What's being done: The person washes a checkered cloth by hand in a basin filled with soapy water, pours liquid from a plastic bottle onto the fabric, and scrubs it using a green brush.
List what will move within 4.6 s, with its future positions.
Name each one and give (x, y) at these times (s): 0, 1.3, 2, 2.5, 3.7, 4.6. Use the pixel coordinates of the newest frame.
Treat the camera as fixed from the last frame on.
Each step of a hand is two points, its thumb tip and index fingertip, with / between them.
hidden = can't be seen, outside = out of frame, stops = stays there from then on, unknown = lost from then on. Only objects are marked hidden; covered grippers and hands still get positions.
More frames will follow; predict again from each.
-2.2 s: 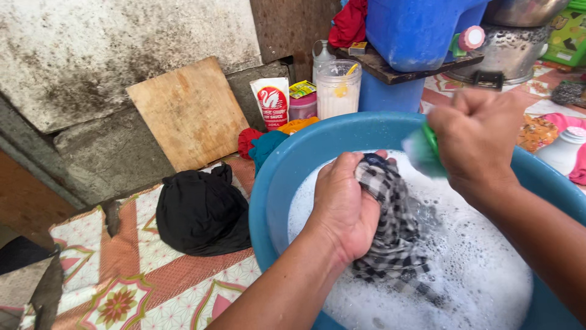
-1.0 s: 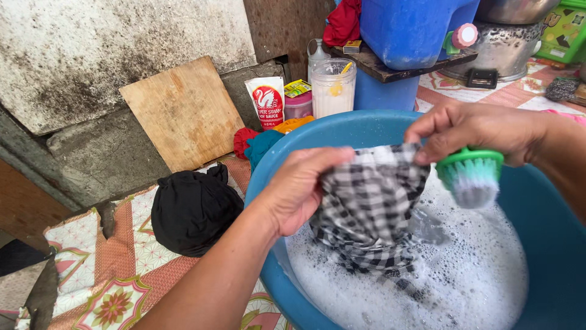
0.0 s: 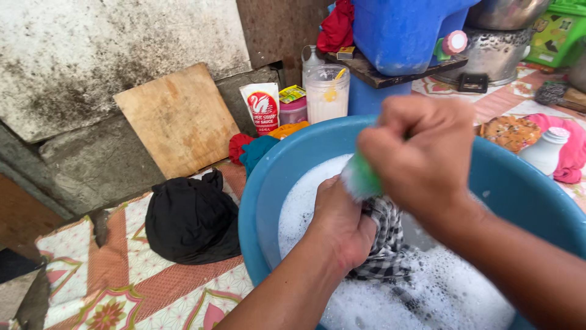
black and white checkered cloth: (385, 243) (385, 221) (352, 213) (396, 222) (393, 225) (373, 218)
green scrub brush: (363, 176) (410, 157) (448, 216) (494, 145) (406, 143) (470, 170)
left hand: (364, 166)/(370, 165) (365, 153)/(375, 148) (326, 130)/(326, 134) (385, 193)/(389, 182) (384, 196)/(394, 159) (322, 187)/(310, 154)
right hand: (384, 141)/(409, 166) (413, 117)/(430, 140) (395, 211)/(392, 217) (452, 101)/(441, 111) (410, 107)/(432, 133) (438, 154)/(435, 153)

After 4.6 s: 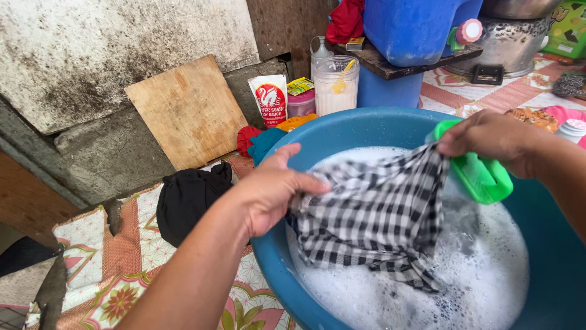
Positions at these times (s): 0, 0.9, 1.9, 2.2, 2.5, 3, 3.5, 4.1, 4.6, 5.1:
black and white checkered cloth: (375, 215) (386, 202) (376, 207) (363, 202) (380, 207) (389, 230) (378, 245) (385, 222) (370, 209) (380, 242)
green scrub brush: (474, 167) (397, 154) (390, 165) (450, 220) (458, 189) (350, 175) (347, 180) (380, 170) (423, 169) (349, 178)
left hand: (324, 184)/(312, 152) (351, 153)/(370, 148) (342, 160)/(360, 157) (321, 138)/(345, 148) (299, 153)/(323, 164) (347, 148)/(359, 150) (344, 147)/(359, 147) (346, 155)/(368, 150) (305, 144)/(343, 165) (339, 159)/(353, 157)
right hand: (442, 152)/(438, 150) (403, 116)/(420, 138) (394, 133)/(417, 150) (399, 204)/(388, 193) (418, 152)/(415, 159) (373, 135)/(398, 155) (375, 138)/(399, 161) (386, 135)/(407, 155) (416, 137)/(420, 135) (358, 149)/(377, 167)

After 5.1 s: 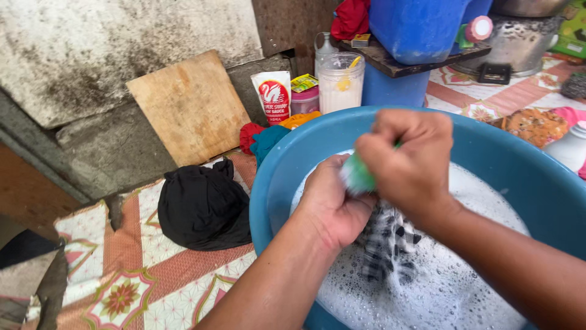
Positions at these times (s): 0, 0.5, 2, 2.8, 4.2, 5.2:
black and white checkered cloth: (386, 240) (368, 213) (357, 224) (364, 208) (420, 207) (349, 209)
green scrub brush: (359, 174) (419, 184) (407, 208) (443, 200) (355, 222) (420, 202)
left hand: (347, 155)/(362, 153) (319, 140)/(347, 147) (302, 190)/(324, 183) (306, 140)/(322, 139) (308, 193)/(321, 185) (283, 173)/(285, 162)
right hand: (369, 145)/(388, 164) (391, 130)/(400, 147) (390, 204)/(398, 195) (417, 192)/(431, 188) (343, 219)/(339, 187) (404, 201)/(404, 180)

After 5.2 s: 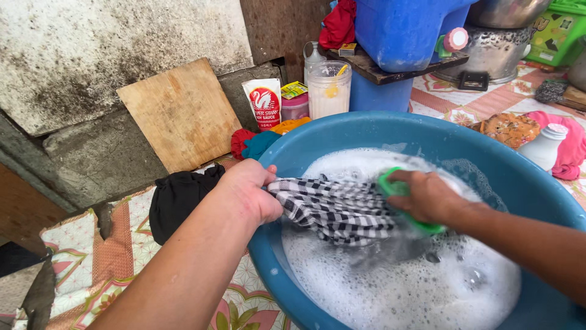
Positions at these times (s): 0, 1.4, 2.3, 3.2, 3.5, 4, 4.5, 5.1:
black and white checkered cloth: (339, 211) (392, 221) (363, 243) (379, 219) (374, 206) (358, 232) (368, 247) (369, 227)
green scrub brush: (407, 202) (451, 179) (424, 191) (448, 165) (451, 171) (433, 167) (426, 200) (426, 173)
left hand: (273, 177)/(275, 167) (364, 235)/(359, 233) (389, 174)/(390, 175) (334, 209)/(333, 205) (340, 136)/(348, 148) (369, 184)/(369, 175) (371, 229)/(347, 215) (380, 184)/(384, 181)
right hand: (392, 201)/(392, 181) (440, 175)/(433, 164) (416, 228)/(411, 213) (451, 157)/(446, 162) (431, 162)/(432, 165) (434, 126)/(433, 107) (408, 178)/(401, 176) (433, 142)/(420, 152)

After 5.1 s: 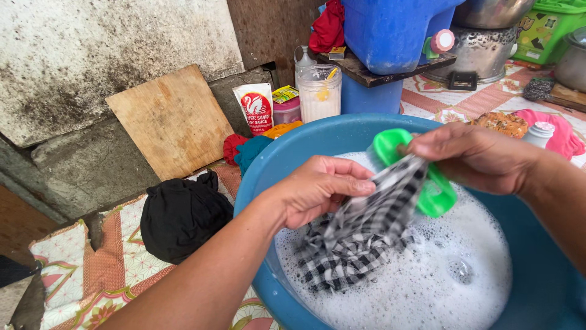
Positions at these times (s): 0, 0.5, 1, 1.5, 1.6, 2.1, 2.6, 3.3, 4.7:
black and white checkered cloth: (362, 229) (361, 232) (380, 233) (374, 237) (375, 237) (377, 234) (373, 232) (355, 236) (372, 250)
green scrub brush: (417, 174) (433, 186) (404, 160) (399, 153) (413, 150) (423, 155) (419, 160) (434, 208) (362, 172)
left hand: (371, 186)/(374, 184) (335, 164)/(350, 170) (368, 162)/(381, 163) (379, 166)/(391, 169) (373, 169)/(388, 175) (375, 165)/(386, 173) (365, 164)/(376, 167) (357, 176)/(346, 173) (354, 158)/(369, 162)
right hand: (422, 144)/(410, 153) (402, 167)/(399, 149) (410, 128)/(429, 148) (409, 122)/(432, 143) (419, 117)/(444, 140) (428, 124)/(451, 143) (422, 129)/(446, 147) (394, 185)/(373, 177) (374, 143)/(396, 163)

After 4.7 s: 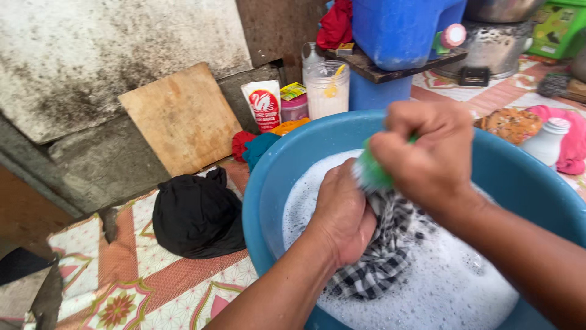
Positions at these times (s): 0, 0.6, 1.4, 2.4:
black and white checkered cloth: (380, 248) (384, 241) (381, 249) (398, 234)
green scrub brush: (372, 169) (405, 168) (367, 174) (452, 196)
left hand: (363, 154)/(378, 159) (362, 167)/(381, 167) (352, 155)/(368, 156) (438, 113)/(452, 118)
right hand: (384, 139)/(407, 160) (415, 137)/(435, 159) (380, 145)/(401, 166) (489, 137)/(499, 120)

